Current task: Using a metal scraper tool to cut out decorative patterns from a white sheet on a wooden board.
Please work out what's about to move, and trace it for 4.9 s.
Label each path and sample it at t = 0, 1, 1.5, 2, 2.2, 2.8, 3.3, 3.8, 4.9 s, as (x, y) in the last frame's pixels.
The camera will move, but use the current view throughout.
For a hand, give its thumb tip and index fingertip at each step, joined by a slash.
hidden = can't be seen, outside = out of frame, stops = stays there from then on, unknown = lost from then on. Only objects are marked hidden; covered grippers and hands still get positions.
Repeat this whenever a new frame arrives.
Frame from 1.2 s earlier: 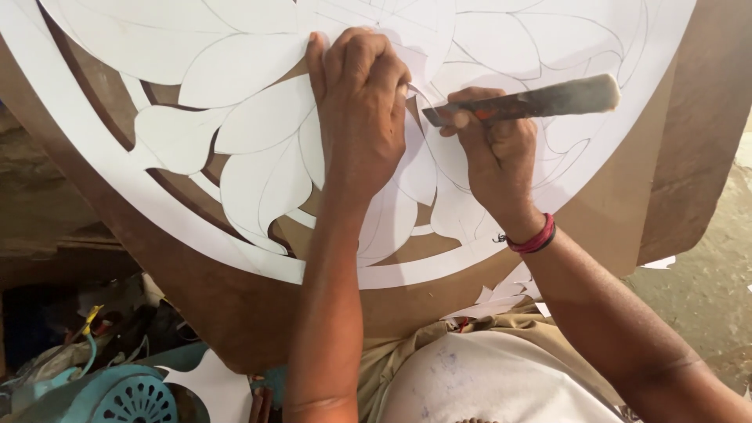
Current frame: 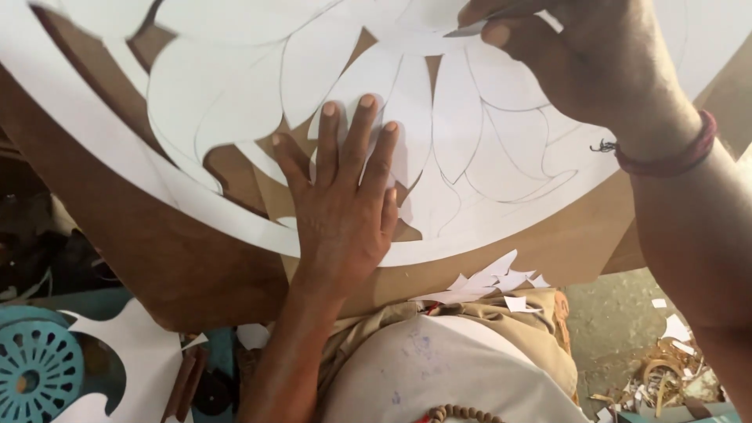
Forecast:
flat metal scraper blade: (523, 8) (445, 43) (488, 47) (538, 52) (560, 54) (668, 242) (672, 236) (741, 118) (593, 33)
round white floral-pattern sheet: (376, 100) (376, 100) (376, 100) (376, 100) (376, 100) (376, 100) (409, 91) (390, 15) (365, 46)
left hand: (395, 185)/(394, 126) (398, 179)/(389, 119) (398, 177)/(389, 117) (399, 178)/(388, 118) (402, 181)/(389, 121) (414, 181)/(412, 118) (420, 171)/(424, 103) (439, 104)/(439, 16) (455, 102)/outside
right hand: (499, 31)/(488, 25) (471, 58)/(476, 44) unknown

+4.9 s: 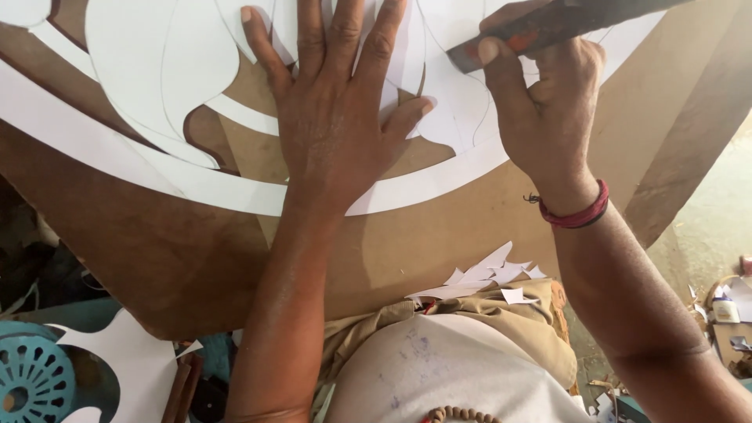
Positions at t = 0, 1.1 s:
flat metal scraper blade: (564, 22) (520, 29)
left hand: (430, 104)/outside (436, 120)/(394, 16)
right hand: (490, 40)/(493, 42) (468, 58)/(471, 55)

